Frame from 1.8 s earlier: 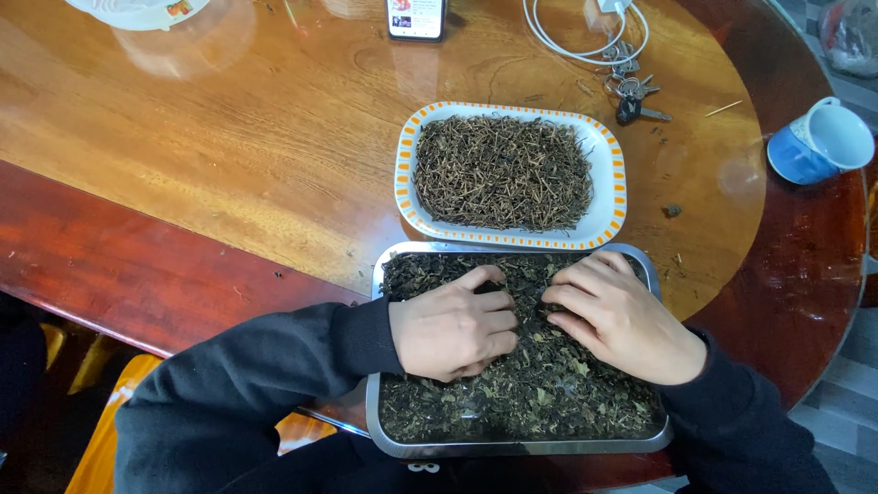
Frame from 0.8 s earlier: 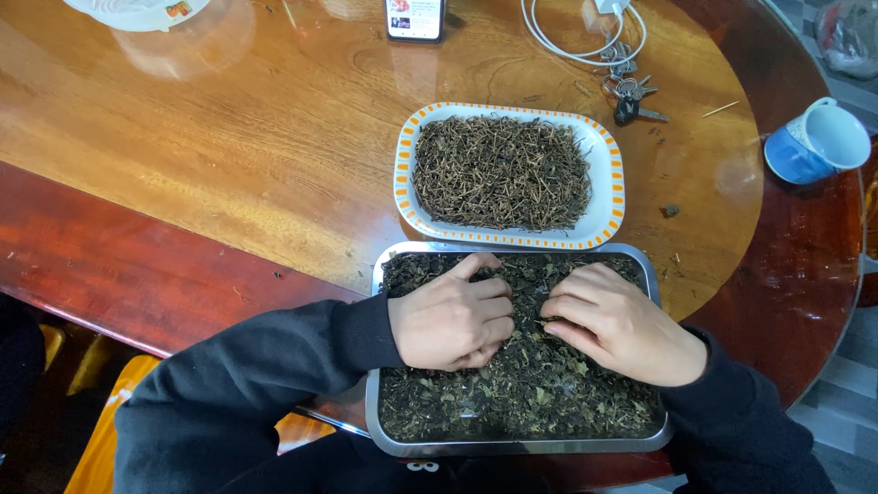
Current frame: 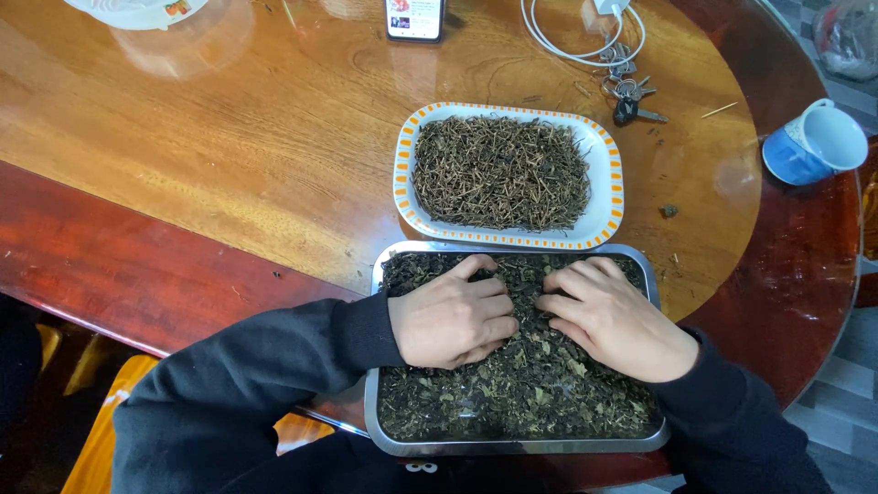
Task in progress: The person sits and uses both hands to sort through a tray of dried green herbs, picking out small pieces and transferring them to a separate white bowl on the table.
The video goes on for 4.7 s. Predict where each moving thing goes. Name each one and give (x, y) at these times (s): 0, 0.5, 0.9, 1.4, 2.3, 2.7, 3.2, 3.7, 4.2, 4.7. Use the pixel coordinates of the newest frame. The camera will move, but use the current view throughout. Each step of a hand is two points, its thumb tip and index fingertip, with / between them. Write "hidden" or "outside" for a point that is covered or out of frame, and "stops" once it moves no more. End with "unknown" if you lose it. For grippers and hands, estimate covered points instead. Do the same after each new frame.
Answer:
left hand: (503, 338)/(500, 329) (503, 336)/(507, 327) (507, 339)/(512, 322) (506, 355)/(507, 320) (497, 343)/(499, 337) (496, 325)/(490, 325) (518, 350)/(491, 333) (513, 331)/(502, 340) (519, 335)/(503, 341) (510, 333)/(504, 336)
right hand: (552, 323)/(546, 309) (551, 316)/(561, 314) (550, 329)/(554, 325) (557, 316)/(558, 304) (571, 292)/(570, 290) (579, 279)/(580, 294) (593, 265)/(578, 258) (582, 281)/(572, 281) (569, 298)/(563, 301) (555, 346)/(545, 350)

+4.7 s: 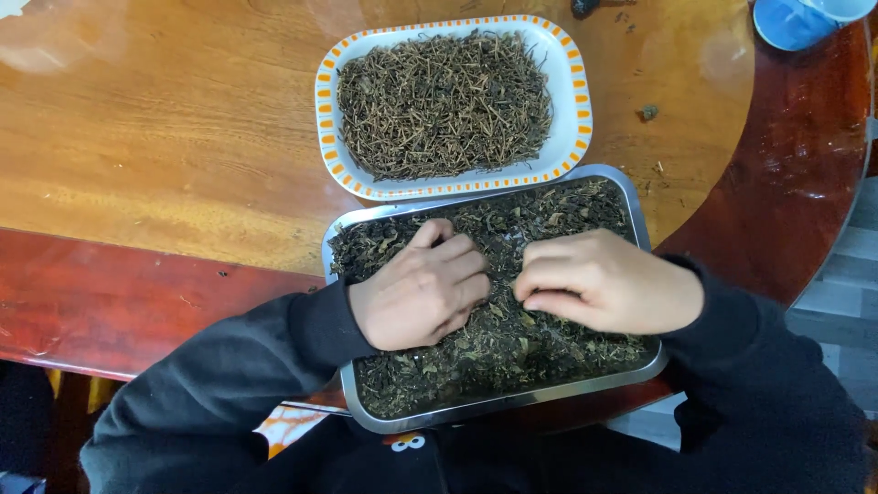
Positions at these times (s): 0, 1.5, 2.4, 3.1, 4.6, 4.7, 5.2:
left hand: (480, 292)/(475, 295) (490, 305)/(474, 301) (494, 304)/(499, 299) (485, 298)/(487, 307) (465, 308)/(462, 322) (459, 310)/(465, 321) (460, 295)/(473, 307)
right hand: (531, 297)/(519, 303) (530, 274)/(523, 284) (527, 257)/(515, 270) (528, 252)/(516, 265) (528, 284)/(511, 281) (525, 316)/(517, 309) (516, 329)/(505, 334)

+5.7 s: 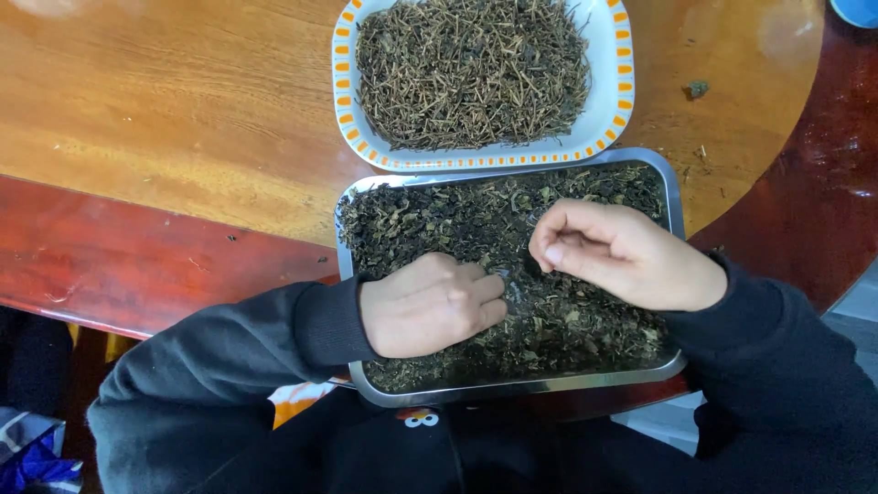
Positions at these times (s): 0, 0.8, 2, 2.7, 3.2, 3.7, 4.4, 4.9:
left hand: (488, 302)/(489, 310) (492, 287)/(496, 288) unknown
right hand: (553, 255)/(537, 263) (526, 392)/(499, 380) (528, 305)/(519, 292) (528, 310)/(523, 298) (535, 309)/(525, 294) (555, 233)/(536, 232) (578, 160)/(559, 136) (555, 169)/(536, 149)

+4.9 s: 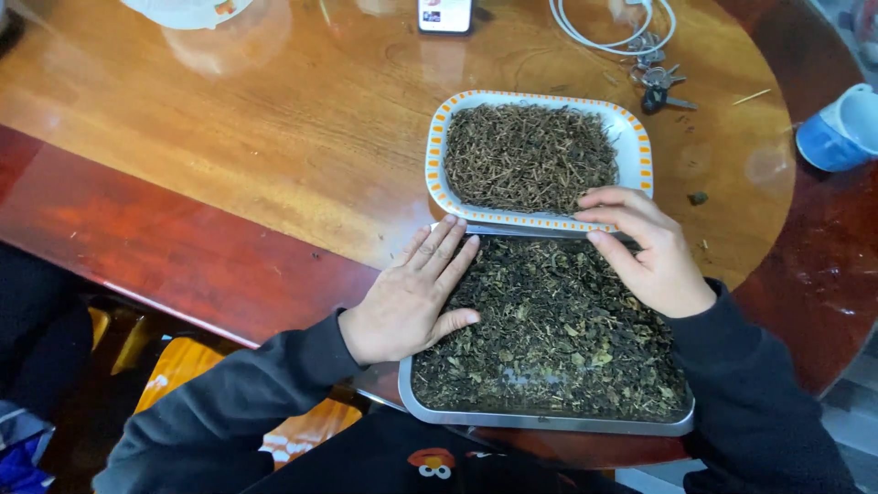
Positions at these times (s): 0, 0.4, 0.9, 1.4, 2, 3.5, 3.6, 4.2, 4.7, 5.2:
left hand: (482, 321)/(476, 241) (478, 316)/(487, 252) (477, 318)/(489, 264) (480, 329)/(490, 273) (460, 402)/(499, 273) (537, 338)/(553, 261) (544, 339)/(561, 263) (545, 336)/(555, 305) (529, 293)/(544, 276) (519, 265)/(527, 260)
right hand: (592, 231)/(579, 214) (588, 235)/(574, 222) (542, 303)/(527, 275) (540, 379)/(500, 269) (537, 391)/(495, 267) (570, 324)/(554, 273) (577, 326)/(562, 275) (576, 345)/(557, 314) (585, 347)/(560, 324) (555, 320)/(535, 286)

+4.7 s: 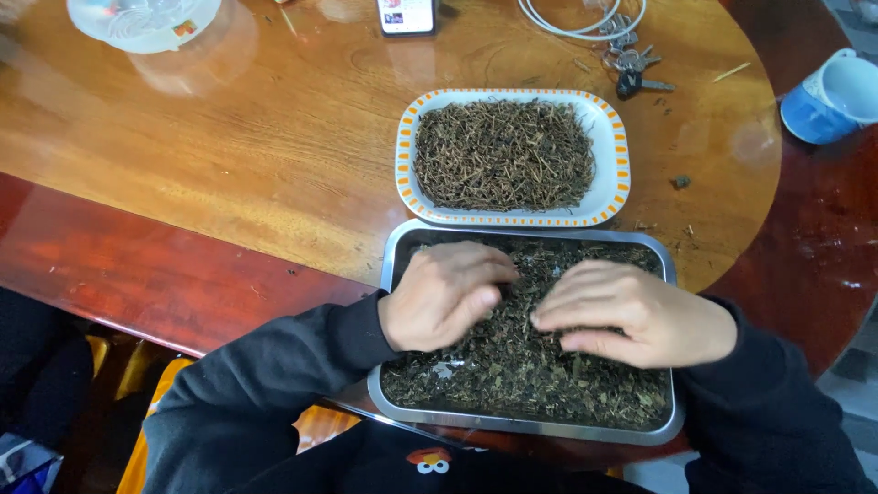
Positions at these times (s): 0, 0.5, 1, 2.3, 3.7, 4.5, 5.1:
left hand: (496, 298)/(517, 278) (492, 268)/(501, 261) (479, 286)/(517, 287) (530, 349)/(514, 332) (502, 293)/(502, 296) (516, 294)/(510, 293) (512, 299)/(514, 292)
right hand: (562, 348)/(536, 326) (534, 321)/(512, 287) (531, 333)/(534, 318) (538, 295)/(543, 299) (542, 303)/(545, 307) (551, 286)/(551, 285) (547, 298)/(546, 298)

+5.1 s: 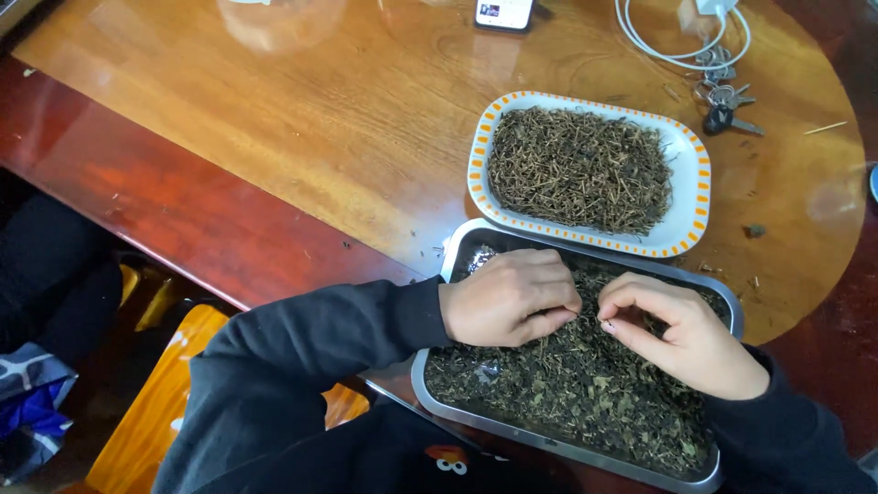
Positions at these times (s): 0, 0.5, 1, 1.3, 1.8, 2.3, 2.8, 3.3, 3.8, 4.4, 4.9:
left hand: (577, 318)/(577, 311) (576, 325)/(574, 320) (573, 329)/(572, 325) (574, 328)/(569, 324) (569, 302)/(572, 304) (567, 300)/(563, 301) (568, 302)/(565, 302) (572, 305)/(563, 308) stops
right hand: (605, 323)/(603, 323) (609, 318)/(607, 314) (604, 323)/(604, 316) (649, 239)/(647, 221) (602, 394)/(583, 331) (580, 386)/(539, 331) (589, 356)/(556, 330) (587, 346)/(566, 333) stops

